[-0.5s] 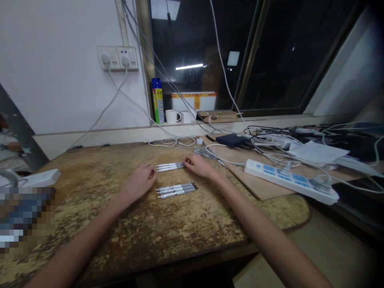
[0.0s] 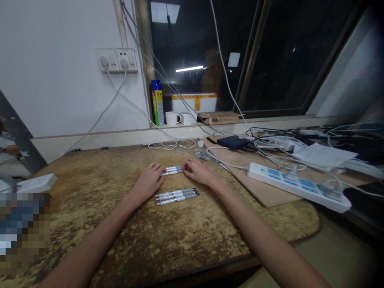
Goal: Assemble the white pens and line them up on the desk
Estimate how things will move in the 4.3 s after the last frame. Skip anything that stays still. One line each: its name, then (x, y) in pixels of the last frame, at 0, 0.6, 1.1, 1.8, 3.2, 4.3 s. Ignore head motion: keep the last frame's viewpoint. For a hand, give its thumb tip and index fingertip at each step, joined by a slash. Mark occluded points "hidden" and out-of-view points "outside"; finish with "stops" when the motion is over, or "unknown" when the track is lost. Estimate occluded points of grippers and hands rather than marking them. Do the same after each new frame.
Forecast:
right hand: (186, 172)/(185, 171) (181, 177)/(180, 172) (184, 175)/(180, 173) (188, 176)/(180, 175) (175, 171)/(175, 174) (178, 168)/(176, 167)

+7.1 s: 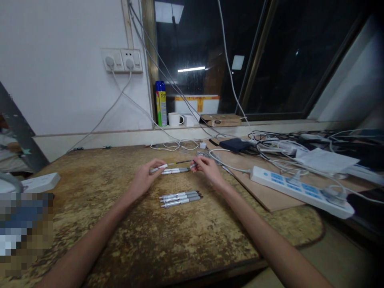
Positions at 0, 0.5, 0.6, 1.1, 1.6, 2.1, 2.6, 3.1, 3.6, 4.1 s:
right hand: (194, 157)/(192, 164) (194, 158)/(192, 167) (193, 158)/(191, 165) (192, 159)/(191, 161) (195, 157)/(193, 166) (196, 156)/(194, 167) (191, 160)/(190, 164) (191, 161)/(190, 160) (193, 158)/(192, 165) (187, 163)/(187, 167)

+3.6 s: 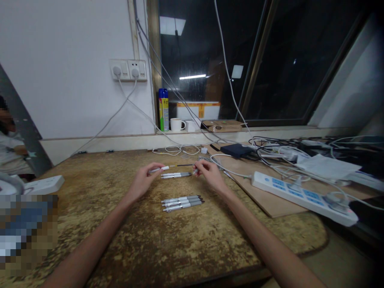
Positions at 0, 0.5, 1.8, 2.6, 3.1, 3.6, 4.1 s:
white pen with grey grip: (160, 170) (164, 173) (167, 174) (172, 175) stops
left hand: (165, 170)/(166, 168) (169, 174)/(171, 172) (171, 174)/(173, 173) (173, 177)/(176, 175) stops
right hand: (195, 162)/(194, 169) (190, 167)/(189, 171) (185, 170)/(185, 168) (185, 170)/(182, 171) (186, 171)/(181, 173) stops

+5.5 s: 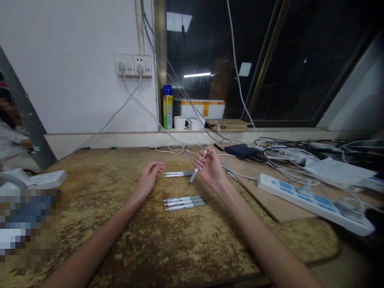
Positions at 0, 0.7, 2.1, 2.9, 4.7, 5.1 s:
white pen with grey grip: (199, 166) (203, 163) (176, 173) (179, 195) (183, 196) (183, 196)
dark smartphone: (32, 210) (32, 210) (32, 210) (32, 210) (61, 202) (53, 211)
left hand: (161, 164)/(164, 166) (166, 176)/(172, 177) (176, 173)/(177, 172) (172, 196)/(172, 198) (79, 196)/(64, 194) (157, 178)/(160, 173)
right hand: (207, 144)/(207, 157) (214, 143)/(211, 152) (179, 175)/(178, 175) (189, 196)/(189, 197) (190, 179)/(191, 184) (193, 174)/(193, 178)

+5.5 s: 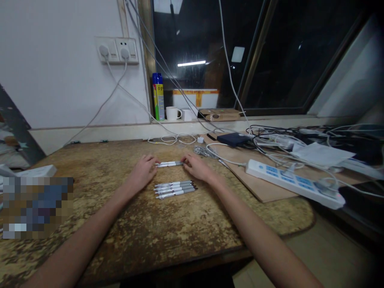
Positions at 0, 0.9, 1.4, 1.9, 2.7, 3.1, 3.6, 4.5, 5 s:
white pen with grey grip: (170, 165) (169, 165) (169, 166) (169, 166) (169, 166) (170, 167) (169, 165) (169, 167) (162, 163)
left hand: (157, 167)/(161, 165) (165, 166)/(165, 167) (162, 167)/(162, 171) (164, 165)/(165, 171) (166, 166)/(166, 172) (166, 166)/(166, 174) (164, 164)/(164, 176) (167, 168)/(167, 176) (164, 165)/(171, 162)
right hand: (186, 165)/(183, 164) (173, 168)/(172, 170) (181, 167)/(177, 169) (175, 167)/(175, 167) (173, 164)/(172, 167) (173, 165)/(173, 168) (173, 167)/(173, 165) (172, 168)/(173, 167) (179, 158)/(176, 157)

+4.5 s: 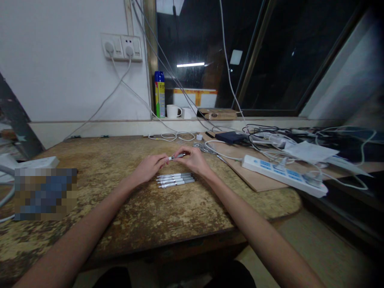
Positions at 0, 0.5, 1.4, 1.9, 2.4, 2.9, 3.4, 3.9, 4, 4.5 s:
white pen with grey grip: (170, 158) (164, 154) (158, 155) (154, 156) stops
left hand: (169, 159)/(168, 167) (166, 156)/(172, 154) (164, 155)/(168, 151) (161, 153)/(162, 154) stops
right hand: (174, 159)/(175, 159) (180, 150)/(177, 150) (184, 144)/(184, 154) (188, 140)/(187, 149) (189, 139)/(189, 150) (189, 139)/(189, 150) (188, 140)/(187, 148) (186, 144)/(185, 146) (186, 143)/(186, 147) (190, 142)/(189, 151)

